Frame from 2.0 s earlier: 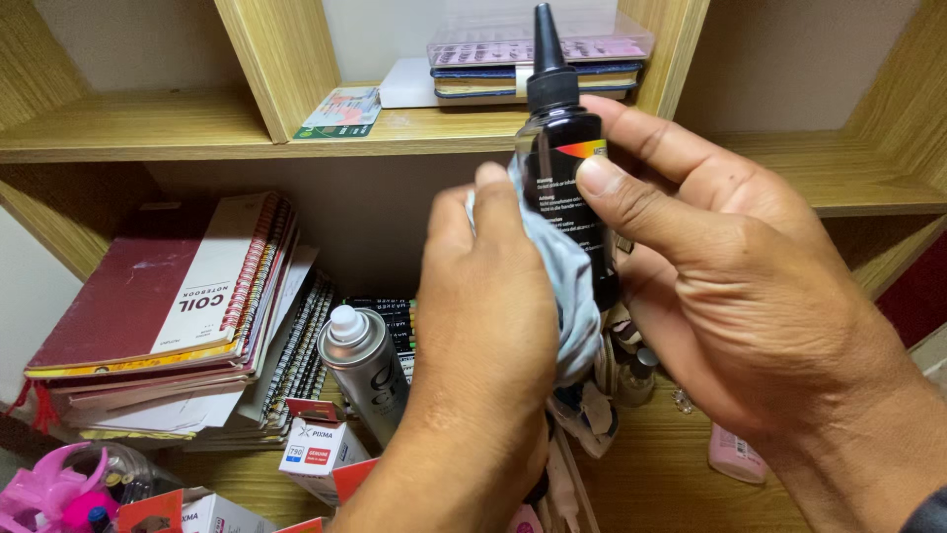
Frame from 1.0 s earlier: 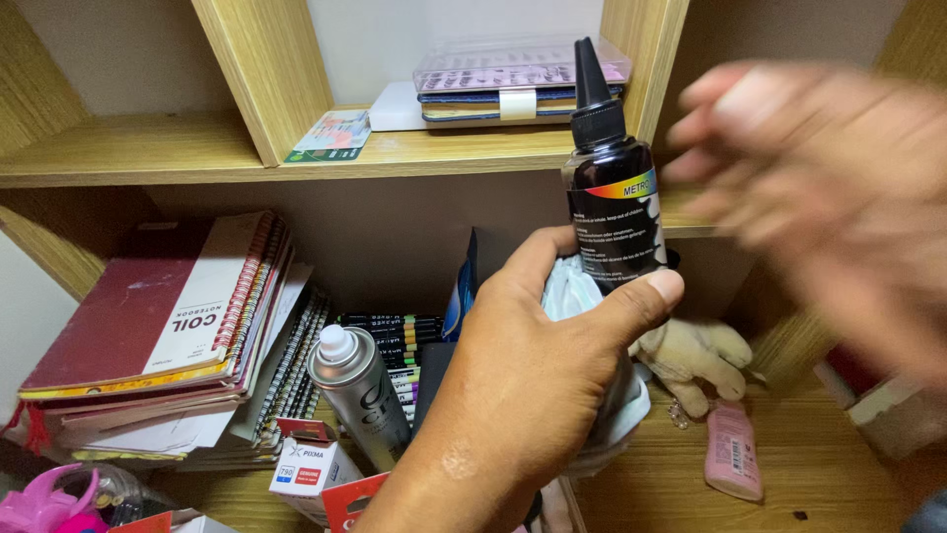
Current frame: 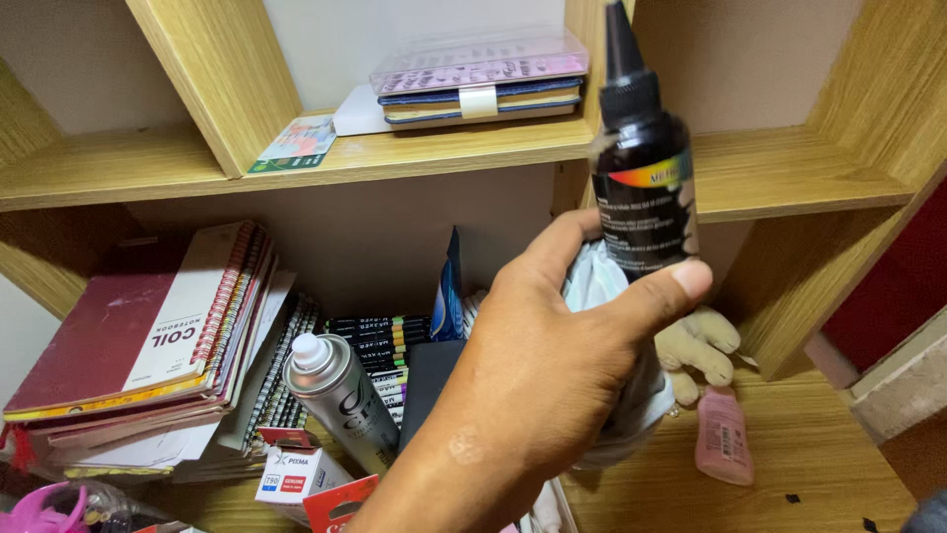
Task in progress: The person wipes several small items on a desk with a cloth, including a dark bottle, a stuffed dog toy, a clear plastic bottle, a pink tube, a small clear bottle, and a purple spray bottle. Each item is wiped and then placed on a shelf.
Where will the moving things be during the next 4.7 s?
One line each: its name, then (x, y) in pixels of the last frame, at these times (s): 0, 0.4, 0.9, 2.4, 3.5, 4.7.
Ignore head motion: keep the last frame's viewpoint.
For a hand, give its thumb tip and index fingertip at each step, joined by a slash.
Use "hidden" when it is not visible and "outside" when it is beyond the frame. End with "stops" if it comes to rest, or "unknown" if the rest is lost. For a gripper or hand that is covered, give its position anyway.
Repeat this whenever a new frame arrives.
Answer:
dark bottle with nozzle cap: (642, 184) (650, 205) (693, 144) (616, 74) (645, 85) (631, 103)
light blue cloth: (610, 326) (604, 314) (595, 262) (585, 299) (613, 356) (621, 387)
left hand: (699, 271)/(659, 231) (690, 295)/(652, 253) (664, 256)/(608, 215) (496, 194)/(540, 211) (491, 226)/(578, 230) (626, 439)/(602, 378)
right hand: (713, 228)/(687, 160) (715, 276)/(664, 191) (687, 200)/(673, 183) (635, 147)/(616, 112) (650, 110)/(627, 96) (683, 328)/(604, 369)

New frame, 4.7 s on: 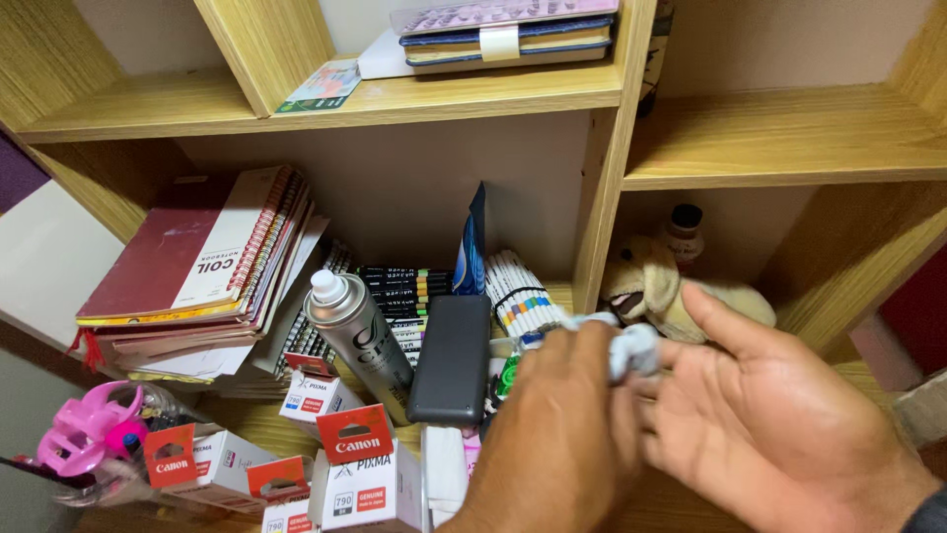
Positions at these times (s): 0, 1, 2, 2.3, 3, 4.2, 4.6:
light blue cloth: (621, 349) (584, 336) (627, 333) (633, 310) (484, 311) (495, 213) (479, 249)
cream stuffed dog toy: (678, 296) (675, 306) (825, 293) (807, 306) (547, 328) (596, 342) (601, 367)
left hand: (618, 399)/(604, 340) (592, 315)/(589, 308) (623, 296)/(635, 306) (620, 276)/(637, 279) (497, 212)/(505, 284) (535, 176)/(483, 138) (525, 249)/(522, 234)
right hand: (687, 292)/(595, 323) (690, 280)/(705, 289) outside/(943, 291) (930, 265)/(929, 251) (514, 262)/(532, 216) (522, 344)/(541, 272) (608, 270)/(577, 264)

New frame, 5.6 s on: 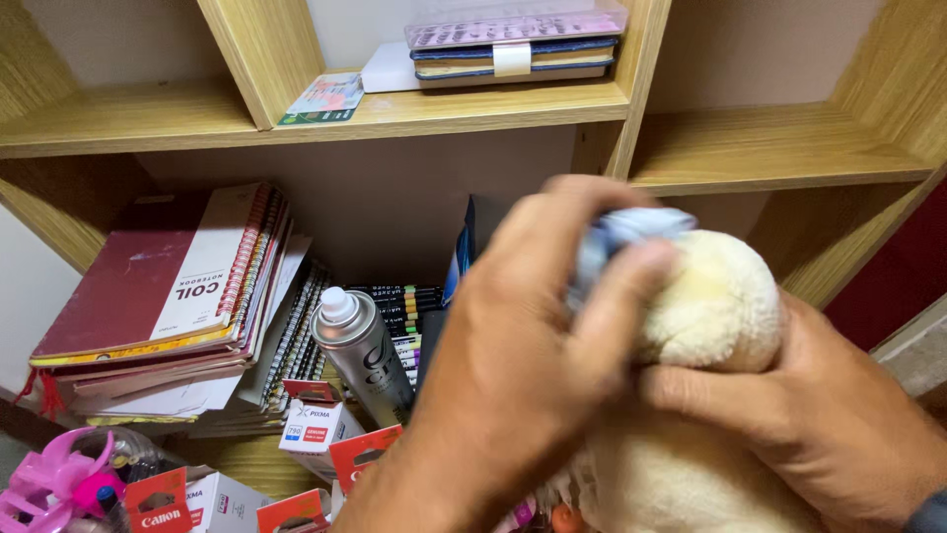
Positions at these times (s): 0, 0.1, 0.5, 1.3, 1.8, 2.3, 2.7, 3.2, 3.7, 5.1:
light blue cloth: (621, 244) (548, 244) (667, 279) (527, 242) (461, 253) (395, 206) (398, 279) (371, 219) (432, 311) (532, 376)
cream stuffed dog toy: (688, 385) (682, 385) (715, 429) (624, 344) (590, 308) (494, 329) (518, 304) (473, 336) (570, 292) (611, 405)
left hand: (657, 258)/(633, 215) (592, 226)/(564, 213) (717, 300)/(696, 266) (556, 220)/(563, 256) (474, 232)/(462, 240) (403, 178)/(422, 200) (420, 288)/(395, 245) (391, 168)/(434, 206) (432, 303)/(461, 277) (568, 374)/(536, 352)
right hand: (644, 377)/(631, 298) (636, 395)/(630, 314) (638, 402)/(636, 332) (576, 420)/(599, 283) (528, 258)/(528, 211) (440, 289)/(460, 237) (468, 174)/(475, 179) (418, 221)/(408, 260) (538, 170)/(499, 217) (573, 328)/(576, 286)

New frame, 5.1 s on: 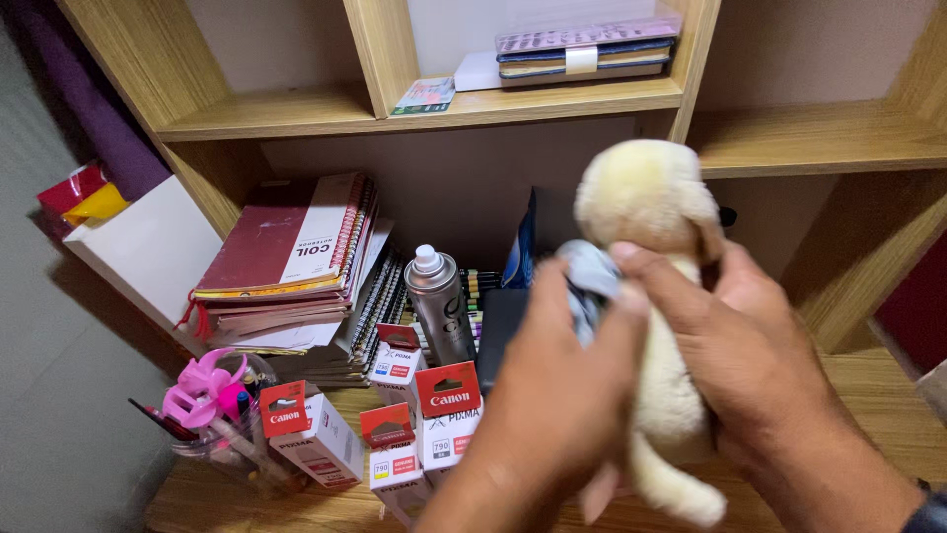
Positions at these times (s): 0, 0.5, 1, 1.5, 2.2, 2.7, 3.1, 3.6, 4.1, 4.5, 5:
light blue cloth: (587, 289) (564, 272) (648, 302) (671, 322) (610, 279) (554, 280) (552, 236) (537, 261) (529, 306) (522, 280) (530, 286)
cream stuffed dog toy: (654, 318) (640, 324) (656, 283) (692, 282) (680, 318) (683, 244) (629, 300) (623, 290) (589, 344) (574, 354) (593, 338)
left hand: (617, 278)/(591, 276) (593, 265)/(579, 267) (714, 366)/(697, 293) (701, 379)/(690, 319) (603, 253)/(601, 263) (551, 253)/(559, 265) (579, 215)/(594, 231) (551, 258)/(562, 267) (540, 314)/(539, 295) (532, 260)/(524, 252) (561, 285)/(544, 252)
right hand: (623, 245)/(627, 229) (642, 277)/(626, 238) (681, 284)/(622, 298) (705, 283)/(671, 304) (706, 263)/(639, 266) (699, 178)/(637, 201) (637, 232)/(590, 256) (619, 224)/(563, 249) (567, 281)/(524, 309) (564, 288)/(508, 302) (583, 274)/(531, 286)

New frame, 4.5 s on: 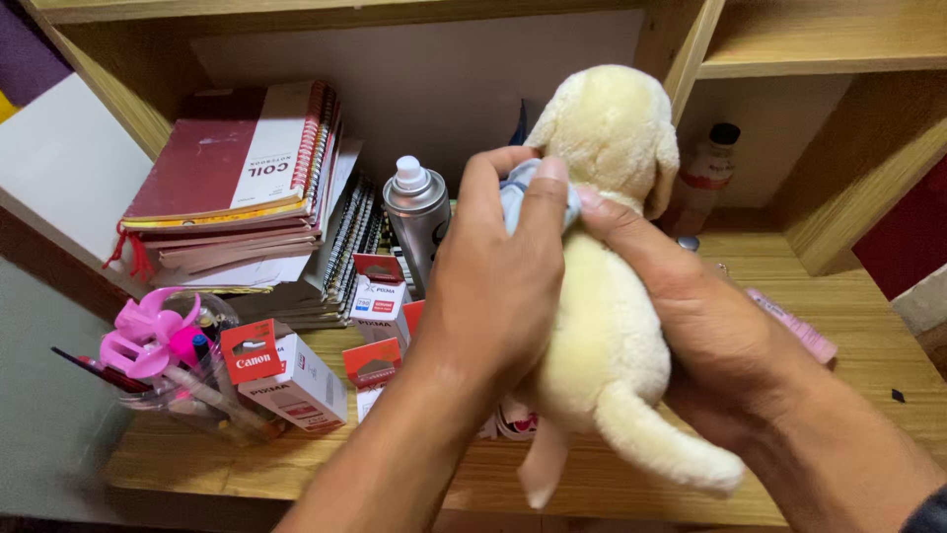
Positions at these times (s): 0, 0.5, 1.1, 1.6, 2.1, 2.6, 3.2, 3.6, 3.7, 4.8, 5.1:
light blue cloth: (530, 192) (547, 195) (562, 235) (479, 125) (592, 183) (524, 210) (584, 144) (544, 127) (552, 164) (535, 238) (477, 173)
cream stuffed dog toy: (599, 274) (616, 256) (652, 236) (644, 240) (644, 236) (623, 249) (635, 277) (641, 269) (642, 216) (713, 116) (666, 38)
left hand: (548, 162)/(529, 160) (593, 188)/(559, 154) (591, 230)/(583, 215) (509, 137)/(490, 106) (610, 205)/(594, 155) (539, 212)/(546, 219) (607, 168)/(553, 99) (574, 100)/(563, 126) (570, 143)/(571, 180) (486, 78)/(535, 87) (419, 21)/(472, 71)
right hand: (593, 193)/(516, 217) (609, 179)/(541, 199) (664, 145)/(587, 182) (640, 165)/(595, 205) (641, 160)/(576, 198) (626, 164)/(549, 220) (609, 189)/(540, 220) (637, 214)/(570, 245) (665, 174)/(600, 194) (719, 111)/(656, 104) (612, 74)/(600, 50)

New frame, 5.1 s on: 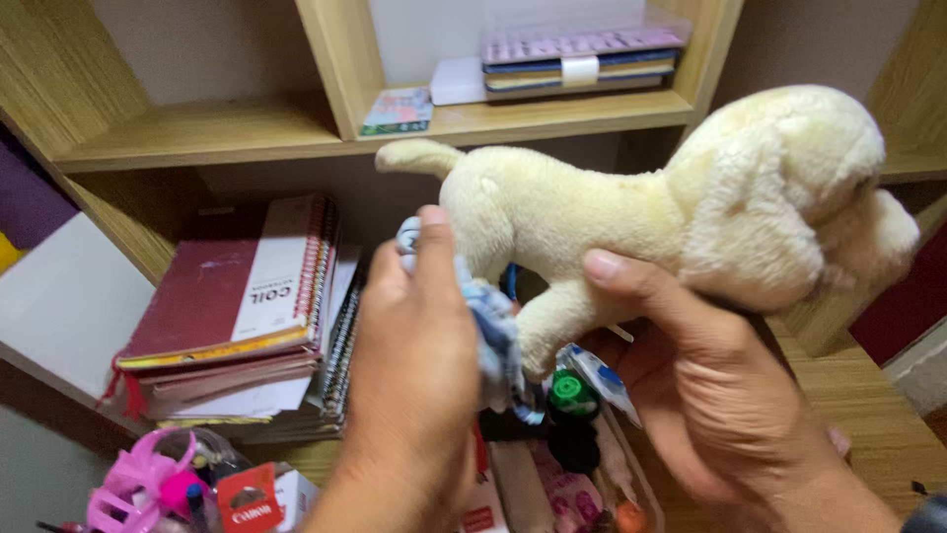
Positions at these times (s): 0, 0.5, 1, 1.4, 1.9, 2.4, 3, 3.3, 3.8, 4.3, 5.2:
light blue cloth: (485, 329) (454, 213) (492, 358) (542, 226) (458, 248) (470, 303) (481, 157) (389, 335) (93, 273) (30, 202) (64, 163)
cream stuffed dog toy: (651, 222) (620, 222) (610, 241) (665, 227) (634, 234) (617, 214) (630, 135) (500, 108) (23, 70) outside outside
left hand: (429, 207)/(476, 231) (489, 272)/(450, 199) (471, 233)/(469, 208) (521, 288)/(545, 172) (428, 219)/(449, 203) (451, 248)/(457, 252) (468, 165)/(478, 222) (293, 64)/(352, 164) outside/(64, 37) outside outside/(17, 43)
right hand: (607, 260)/(592, 218) (555, 233)/(543, 210) (556, 255)/(530, 251) (642, 209)/(570, 234) (594, 242)/(583, 276) (586, 233)/(571, 266) (564, 176)/(545, 195) (434, 153)/(467, 126) outside/(68, 39) (2, 20)/(68, 41) (5, 5)/(81, 44)

